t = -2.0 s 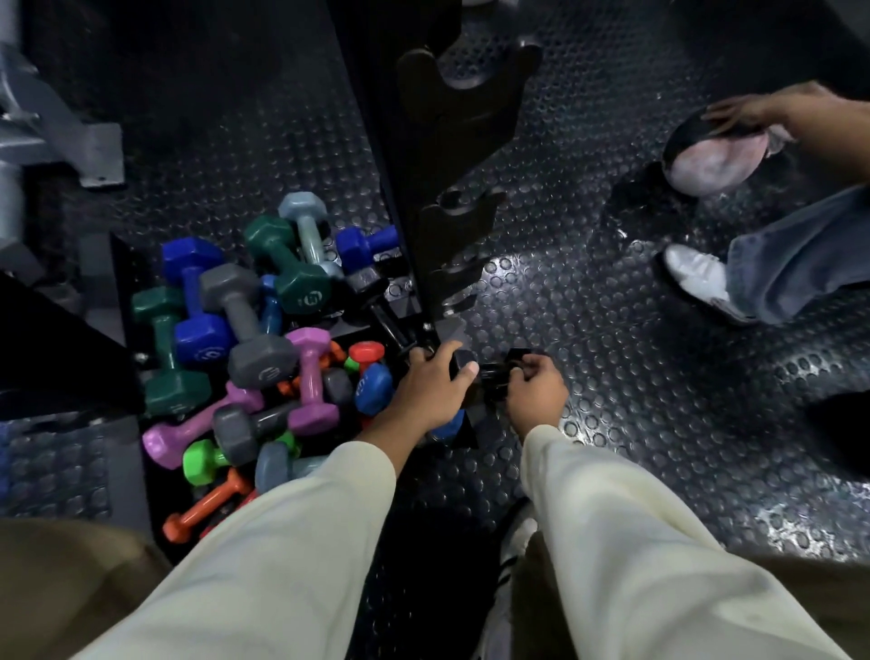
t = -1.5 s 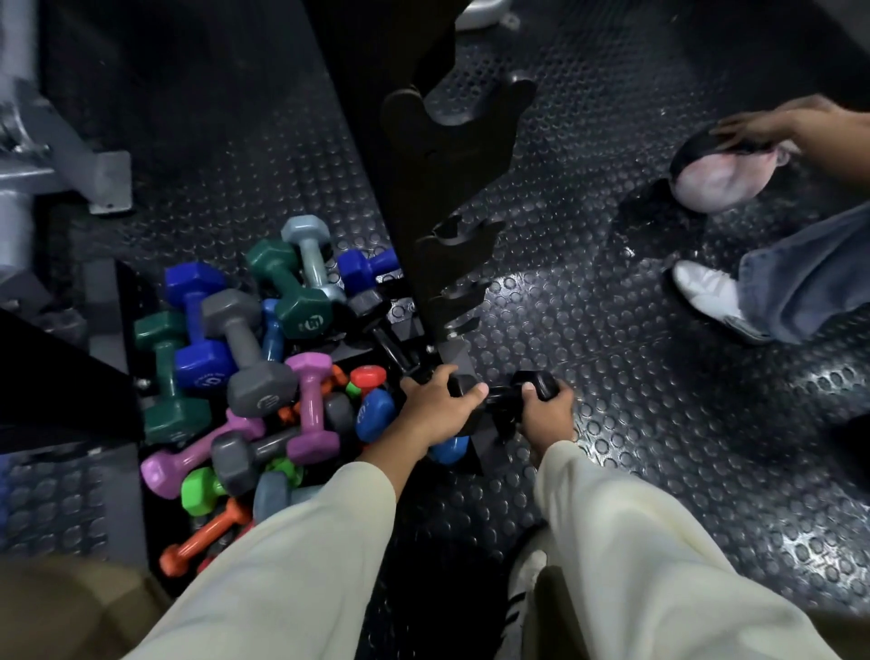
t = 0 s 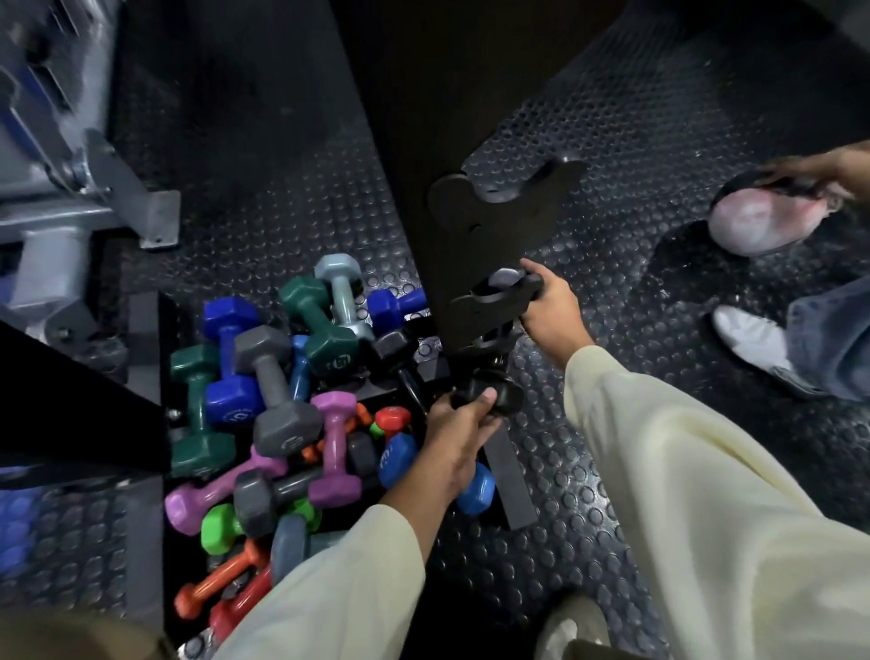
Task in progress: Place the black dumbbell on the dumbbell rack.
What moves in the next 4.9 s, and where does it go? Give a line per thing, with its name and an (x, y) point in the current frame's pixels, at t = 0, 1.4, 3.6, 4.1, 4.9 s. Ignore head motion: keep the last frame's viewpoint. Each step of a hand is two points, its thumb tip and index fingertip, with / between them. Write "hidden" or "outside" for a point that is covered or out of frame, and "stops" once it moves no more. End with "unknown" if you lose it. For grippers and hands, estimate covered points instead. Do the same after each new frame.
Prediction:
black dumbbell: (498, 340) (483, 374) (487, 367) (483, 373) (487, 386)
left hand: (492, 396)/(484, 388) (438, 289)/(455, 298) (413, 310)/(415, 298) (416, 317)/(421, 310) (367, 467)/(364, 413)
right hand: (510, 302)/(519, 265) (515, 368)/(489, 377) (458, 390)/(519, 368) (470, 390)/(521, 365) (452, 411)/(511, 411)

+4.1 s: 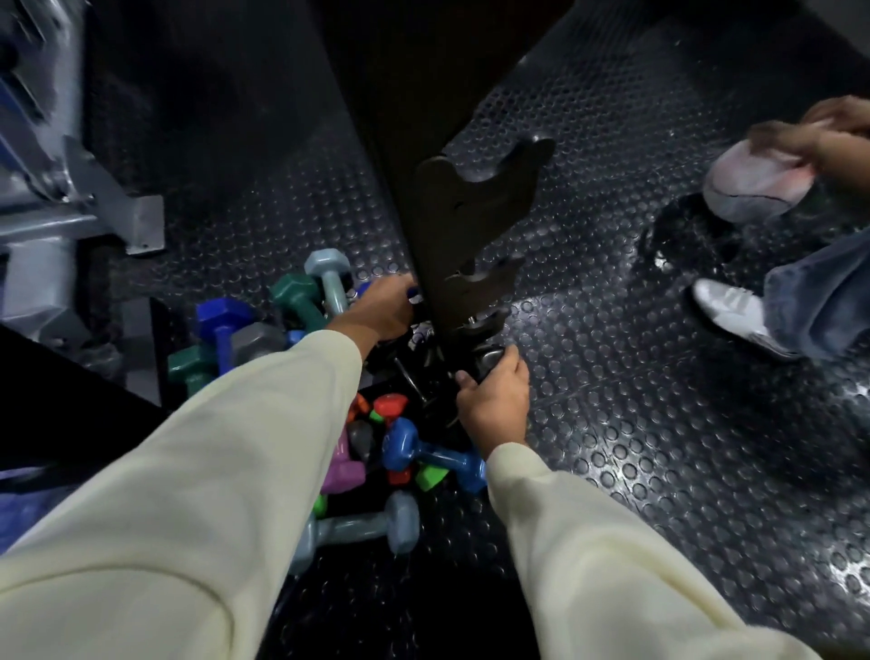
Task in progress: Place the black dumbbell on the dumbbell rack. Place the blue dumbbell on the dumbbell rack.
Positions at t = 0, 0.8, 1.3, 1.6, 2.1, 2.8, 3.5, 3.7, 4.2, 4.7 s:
large royal blue dumbbell: (224, 336) (224, 336) (224, 336) (224, 336) (224, 336) (229, 349) (225, 351) (214, 351) (225, 345) (323, 420)
left hand: (408, 305)/(412, 298) (370, 450)/(363, 398) (252, 528)/(248, 478) (216, 487)/(197, 459) (239, 416)/(222, 402) (252, 372)/(218, 392) (265, 394)/(228, 394) (251, 379)/(219, 389) (246, 375)/(234, 375) (338, 509)/(316, 492)
right hand: (465, 372)/(512, 345) (448, 393)/(504, 389) (357, 422)/(400, 398) (279, 423)/(306, 390) (278, 377)/(300, 351) (246, 363)/(267, 337) (252, 370)/(271, 356) (265, 365)/(281, 362) (251, 333)/(268, 324) (296, 383)/(309, 345)

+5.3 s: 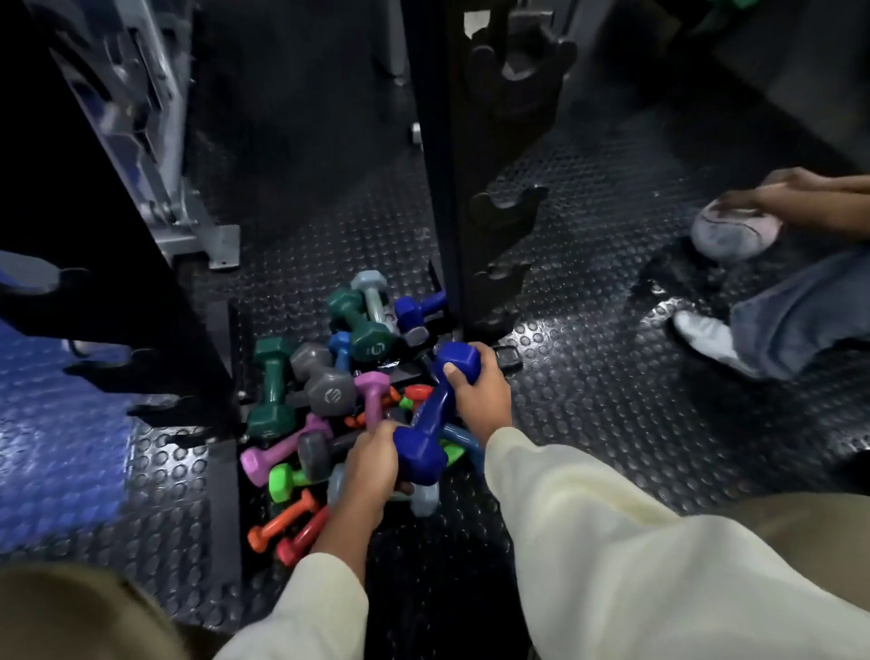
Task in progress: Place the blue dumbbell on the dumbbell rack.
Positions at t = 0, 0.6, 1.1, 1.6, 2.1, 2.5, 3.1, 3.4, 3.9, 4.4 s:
large royal blue dumbbell: (438, 411) (512, 367) (523, 297) (499, 290) (496, 307) (490, 310) stops
left hand: (396, 423)/(415, 433) (461, 376)/(485, 380) (484, 331)/(493, 338) (474, 334)/(490, 328) (432, 327)/(439, 327) (426, 248)/(438, 249) (444, 241)/(460, 250) (443, 239)/(461, 252) (450, 246)/(460, 254) (447, 255)/(457, 263)
right hand: (448, 369)/(465, 349) (552, 318)/(547, 304) (536, 236)/(527, 224) (510, 241)/(504, 224) (504, 267)/(486, 267) (526, 288)/(525, 271) (527, 305)/(508, 334) (504, 305)/(519, 331) (499, 312)/(529, 325) (494, 316)/(530, 327)

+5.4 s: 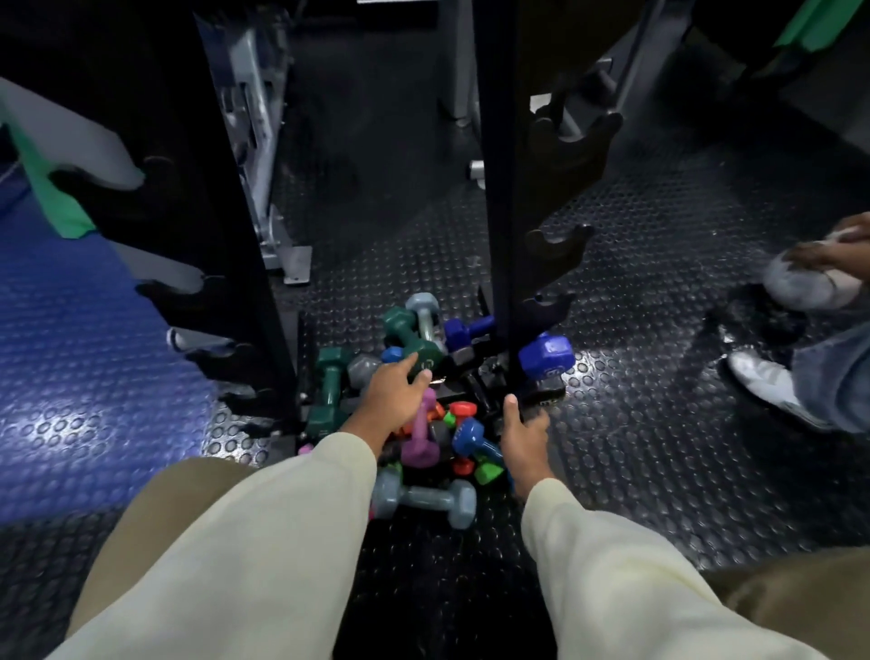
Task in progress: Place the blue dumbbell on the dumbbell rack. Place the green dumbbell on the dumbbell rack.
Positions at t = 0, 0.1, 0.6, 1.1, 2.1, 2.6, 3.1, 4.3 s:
dark green dumbbell: (411, 339) (411, 339) (411, 339) (405, 331) (407, 328) (392, 377) (397, 411) (553, 379)
left hand: (427, 371)/(413, 355) (413, 373)/(400, 356) (380, 369)/(369, 357) (372, 353)/(364, 347) (360, 331)/(360, 331) (356, 323)/(355, 334) (373, 382)/(355, 377) (504, 309)/(494, 331)
right hand: (510, 396)/(539, 409) (494, 391)/(523, 404) (425, 349)/(454, 363) (403, 339)/(434, 350) (398, 336)/(426, 340) (415, 403)/(422, 377) (420, 410)/(430, 399) (579, 394)/(583, 385)

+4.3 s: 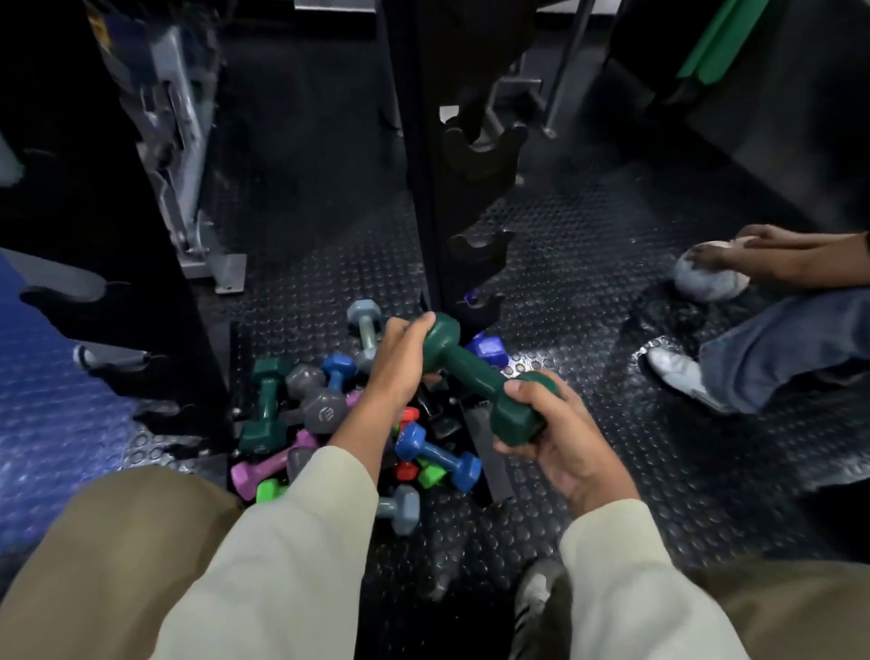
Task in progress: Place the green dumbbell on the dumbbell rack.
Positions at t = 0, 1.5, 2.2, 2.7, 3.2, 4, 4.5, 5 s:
dark green dumbbell: (480, 377) (498, 255) (481, 278) (479, 276) (480, 279) (480, 279) (476, 282) (477, 295)
left hand: (433, 311)/(427, 333) (447, 265)/(433, 245) (450, 293)/(425, 251) (448, 288)/(425, 249) (408, 187)/(444, 213) (423, 224)/(433, 234) (439, 274)/(417, 232) (434, 322)/(410, 284)
right hand: (502, 389)/(508, 381) (468, 288)/(507, 272) (493, 299)/(528, 303) (481, 279)/(506, 294) (502, 292)/(532, 287) (476, 305)/(527, 280) (456, 321)/(496, 286) (455, 319)/(504, 282)

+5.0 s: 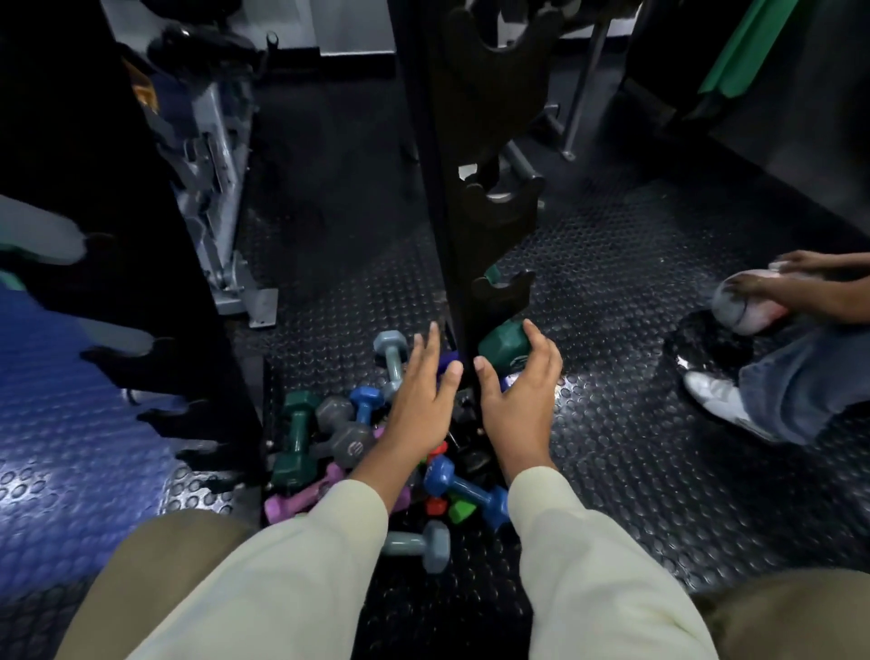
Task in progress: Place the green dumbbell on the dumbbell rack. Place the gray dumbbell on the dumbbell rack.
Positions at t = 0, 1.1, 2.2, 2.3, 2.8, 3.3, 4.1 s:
dark gray dumbbell: (344, 430) (344, 430) (336, 420) (337, 421) (345, 421) (365, 420) (393, 356)
left hand: (459, 362)/(434, 323) (331, 432)/(314, 420) (314, 408)/(324, 415) (313, 408)/(322, 414) (324, 411)/(318, 410) (334, 390)/(339, 401) (361, 325)/(353, 328)
right hand: (480, 358)/(528, 320) (373, 445)/(399, 425) (322, 453)/(348, 434) (323, 451)/(348, 434) (334, 448)/(349, 427) (375, 430)/(379, 408) (431, 358)/(432, 354)

